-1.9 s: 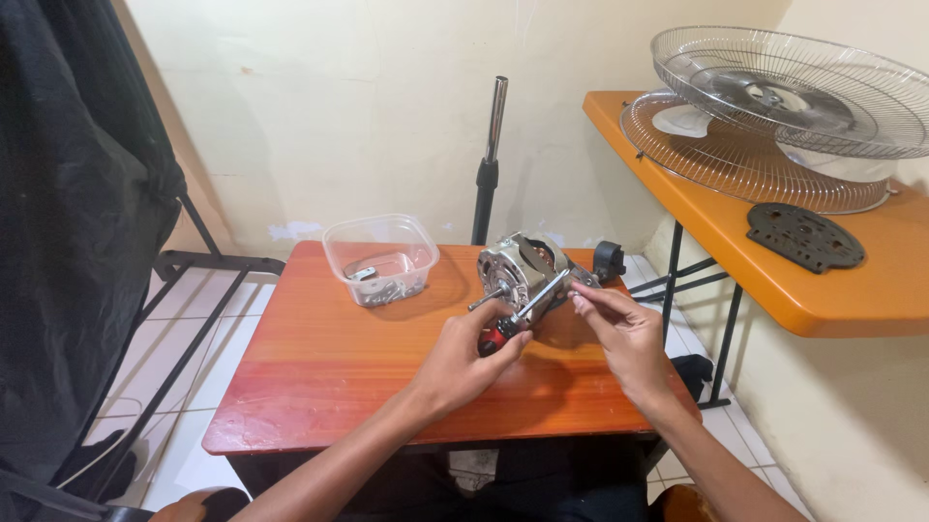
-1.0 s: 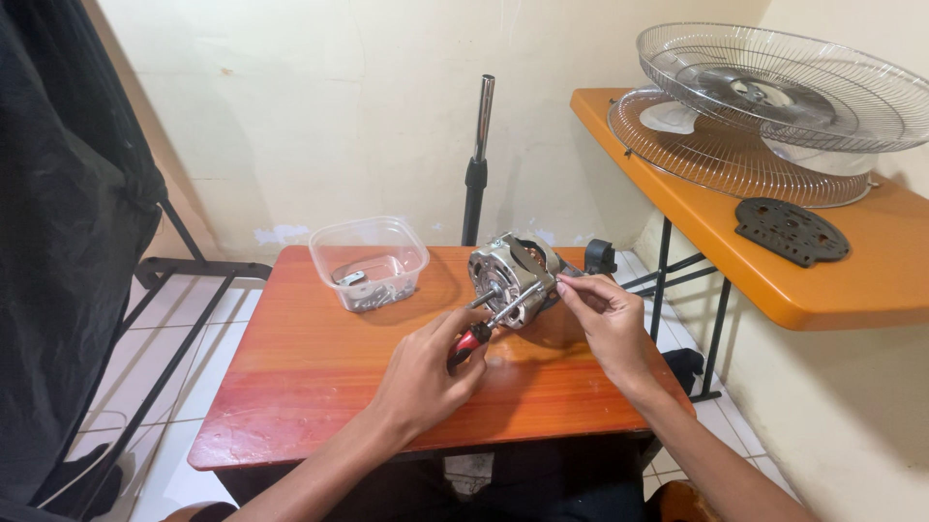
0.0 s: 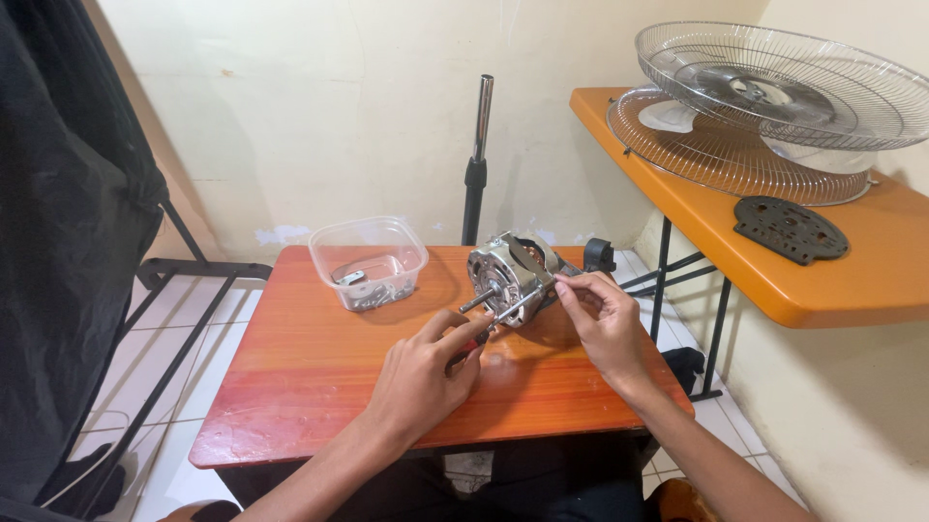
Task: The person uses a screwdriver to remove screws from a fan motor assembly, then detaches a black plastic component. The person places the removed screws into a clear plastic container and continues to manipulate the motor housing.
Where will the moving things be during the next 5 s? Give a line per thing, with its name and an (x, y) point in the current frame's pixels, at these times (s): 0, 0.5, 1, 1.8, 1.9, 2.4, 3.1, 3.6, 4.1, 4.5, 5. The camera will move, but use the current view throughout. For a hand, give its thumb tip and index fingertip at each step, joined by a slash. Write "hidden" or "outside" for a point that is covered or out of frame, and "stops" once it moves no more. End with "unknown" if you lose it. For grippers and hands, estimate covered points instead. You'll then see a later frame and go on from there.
red and black screwdriver: (478, 332) (478, 335) (479, 332) (475, 331) (475, 332) (476, 321) (482, 311) (476, 309) (479, 316) (482, 330) (482, 319)
left hand: (476, 354)/(490, 318) (478, 354)/(487, 319) (474, 350)/(488, 313) (467, 356)/(481, 310) (468, 353)/(479, 310) (468, 323)/(474, 308) (473, 321)/(449, 277) (464, 315)/(446, 299) (474, 335)/(462, 313) (467, 331)/(472, 353) (475, 340)/(468, 310)
right hand: (561, 290)/(554, 283) (558, 289)/(554, 280) (537, 307)/(551, 284) (542, 301)/(551, 283) (543, 300)/(551, 282) (544, 301)/(550, 285) (546, 299)/(553, 286) (565, 284)/(555, 283) stops

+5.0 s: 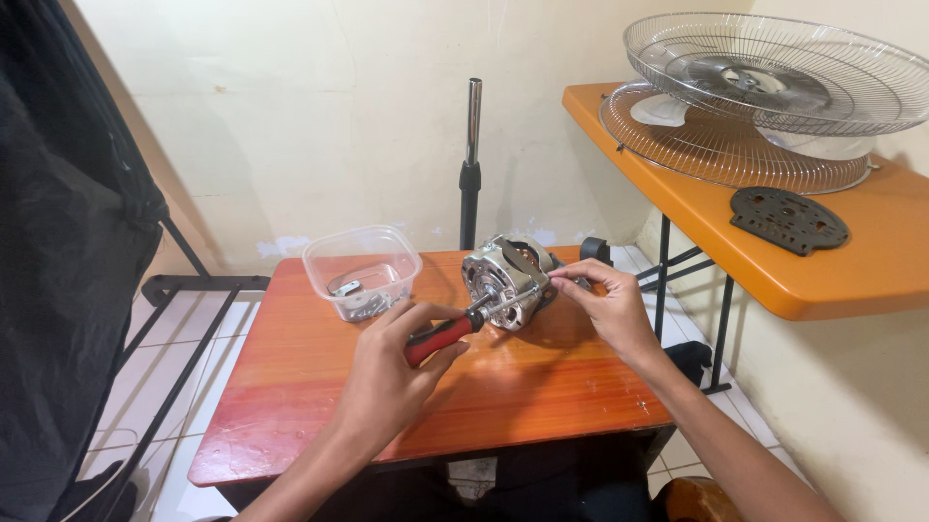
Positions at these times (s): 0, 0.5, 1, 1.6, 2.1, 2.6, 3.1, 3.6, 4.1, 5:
left hand: (465, 343)/(458, 312) (462, 344)/(455, 332) (472, 343)/(457, 294) (462, 335)/(446, 300) (462, 345)/(472, 315) (464, 325)/(446, 292) (467, 348)/(464, 317) (472, 341)/(469, 317) (459, 327)/(445, 293) (465, 333)/(453, 292)
right hand: (559, 283)/(551, 276) (554, 275)/(546, 278) (552, 275)/(548, 280) (555, 275)/(547, 276) (556, 278)/(550, 283) (556, 270)/(548, 279) (548, 296)/(548, 273) stops

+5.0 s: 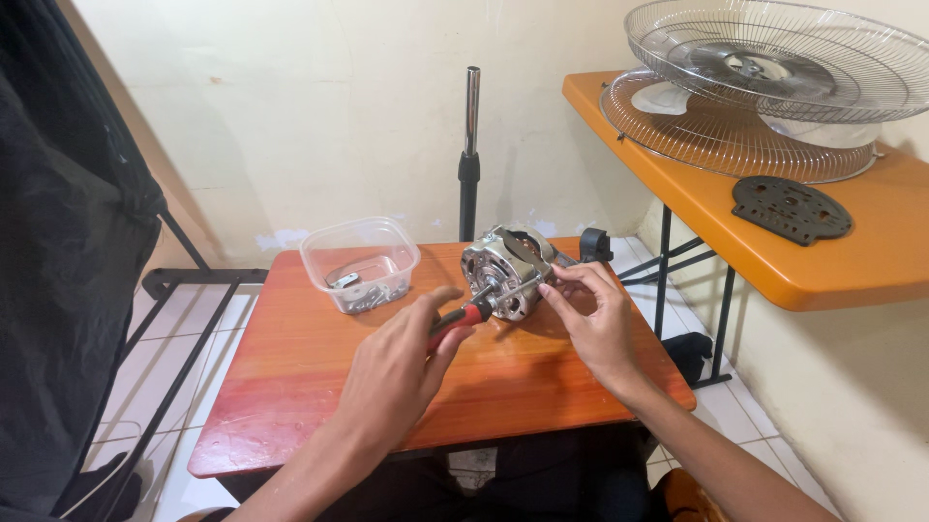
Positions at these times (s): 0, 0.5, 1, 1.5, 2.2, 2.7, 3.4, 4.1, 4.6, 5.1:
red and black screwdriver: (479, 310) (479, 310) (477, 310) (478, 314) (476, 318) (481, 317) (447, 310) (463, 309) (474, 314) (475, 314)
left hand: (464, 330)/(451, 289) (471, 335)/(445, 286) (464, 340)/(466, 314) (465, 323)/(441, 289) (466, 334)/(449, 304) (472, 336)/(468, 316) (434, 305)/(447, 325) (451, 316)/(461, 326) (480, 326)/(474, 289) (472, 318)/(478, 310)
right hand: (544, 290)/(551, 271) (560, 276)/(550, 269) (560, 266)/(552, 274) (565, 265)/(552, 269) (537, 310)/(548, 268) (526, 314)/(555, 264) (518, 326)/(537, 272) (503, 309)/(546, 259) (515, 302)/(539, 252) (511, 302)/(544, 247)

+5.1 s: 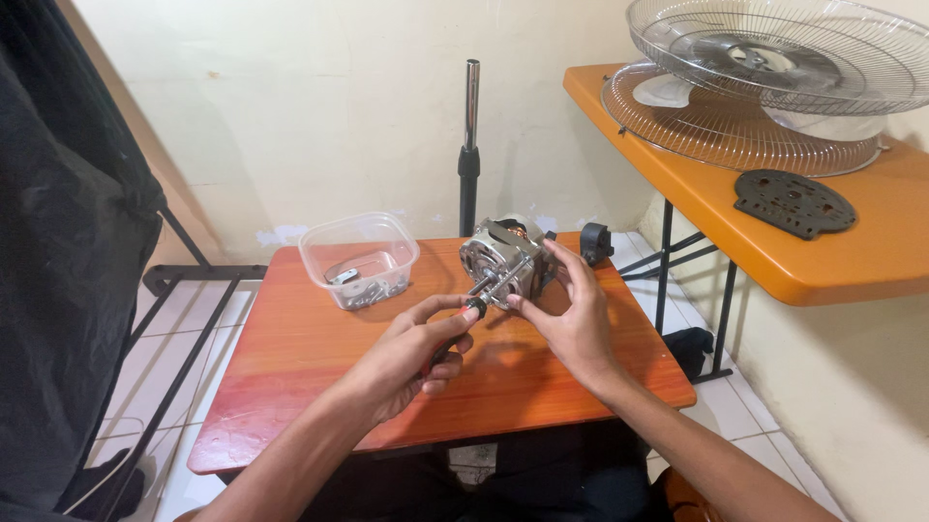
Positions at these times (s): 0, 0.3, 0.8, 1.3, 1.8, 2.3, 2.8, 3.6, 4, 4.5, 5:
red and black screwdriver: (473, 309) (478, 319) (485, 314) (486, 317) (489, 316) (494, 315) (495, 311) (497, 316) (501, 313) (466, 318) (331, 290)
left hand: (470, 313)/(476, 305) (485, 315)/(499, 306) (486, 332)/(497, 287) (490, 308)/(504, 284) (508, 321)/(512, 278) (504, 325)/(509, 281) (500, 318)/(510, 282) (508, 326)/(514, 284) (506, 344)/(510, 289) (473, 331)/(475, 317) (348, 302)/(337, 275)
right hand: (510, 297)/(544, 242) (514, 294)/(543, 240) (516, 298)/(546, 242) (517, 297)/(544, 242) (518, 299)/(543, 239) (517, 300)/(543, 239) (517, 297)/(544, 241) (517, 303)/(548, 257) (518, 304)/(551, 258) (528, 298)/(548, 244) (475, 290)/(464, 264)

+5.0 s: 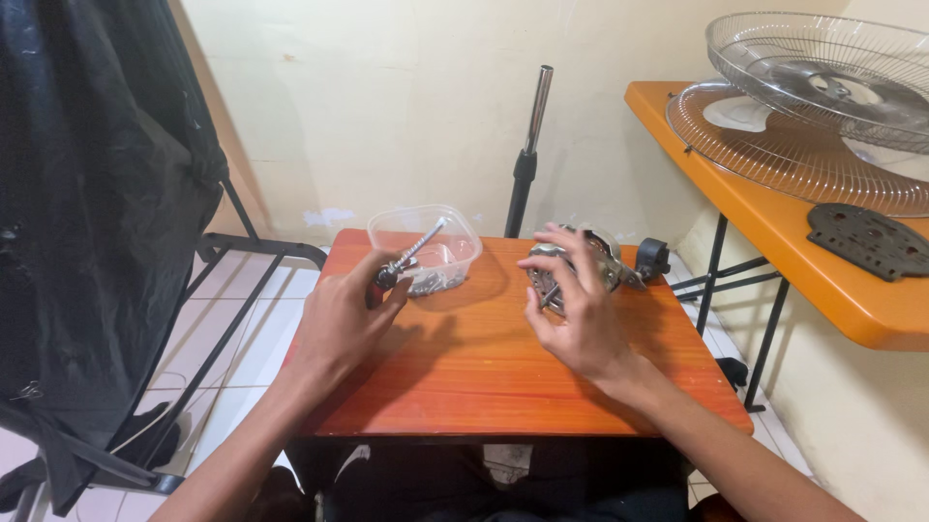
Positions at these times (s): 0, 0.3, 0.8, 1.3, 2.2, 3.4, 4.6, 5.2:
clear plastic container: (425, 249) (425, 249) (423, 242) (429, 242) (428, 251) (444, 257) stops
left hand: (405, 289)/(395, 261) (396, 288)/(392, 264) (402, 300)/(402, 274) (400, 284)/(398, 269) (403, 282)/(398, 266) (407, 299)/(392, 279) (403, 308)/(385, 286) (401, 301)/(385, 283)
right hand: (532, 291)/(527, 265) (468, 271)/(444, 254) (459, 270)/(441, 268) (449, 279)/(433, 280) (472, 264)/(446, 270) (476, 301)/(464, 295) (471, 277)/(450, 276) (472, 272)/(440, 276)

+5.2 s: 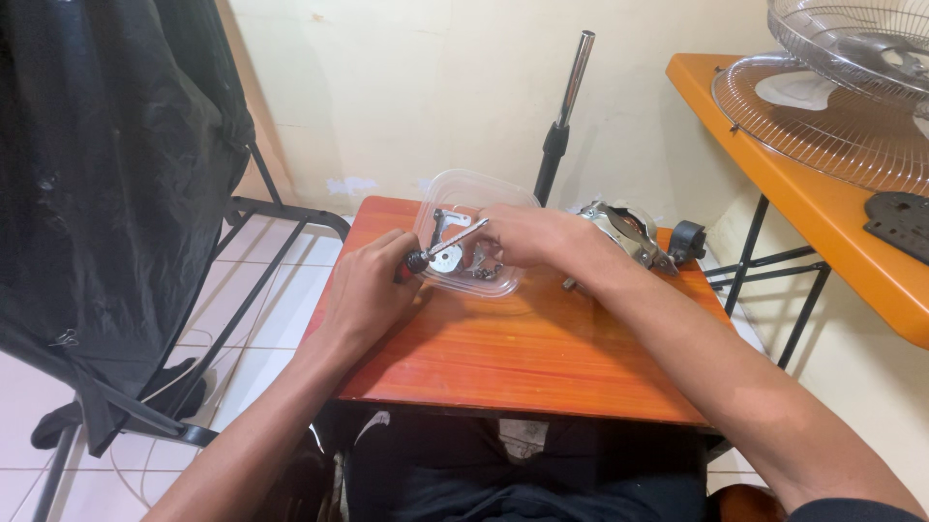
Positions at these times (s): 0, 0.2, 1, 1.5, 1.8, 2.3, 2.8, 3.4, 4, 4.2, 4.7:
red and black screwdriver: (417, 262) (416, 261) (417, 258) (417, 258) (418, 258) (417, 258) (419, 260) (414, 252) (574, 271) (581, 278) (518, 246)
clear plastic container: (473, 235) (472, 235) (471, 230) (470, 228) (469, 228) (468, 227) (469, 229) (445, 231) stops
left hand: (425, 282)/(410, 262) (426, 281)/(408, 262) (422, 281)/(407, 262) (426, 281)/(407, 260) (424, 280)/(408, 260) (426, 279)/(409, 259) (426, 281)/(409, 261) (423, 268)/(414, 238) (578, 283)/(583, 258) (576, 292)/(595, 257) (547, 250)/(538, 240)
right hand: (498, 255)/(464, 258) (504, 238)/(452, 232) (490, 258)/(450, 262) (487, 235)/(440, 228) (492, 242)/(472, 254) (495, 247)/(480, 265) (499, 252)/(495, 263) (525, 246)/(520, 225) (609, 265)/(620, 237) (614, 274)/(628, 243) (599, 275)/(654, 206)

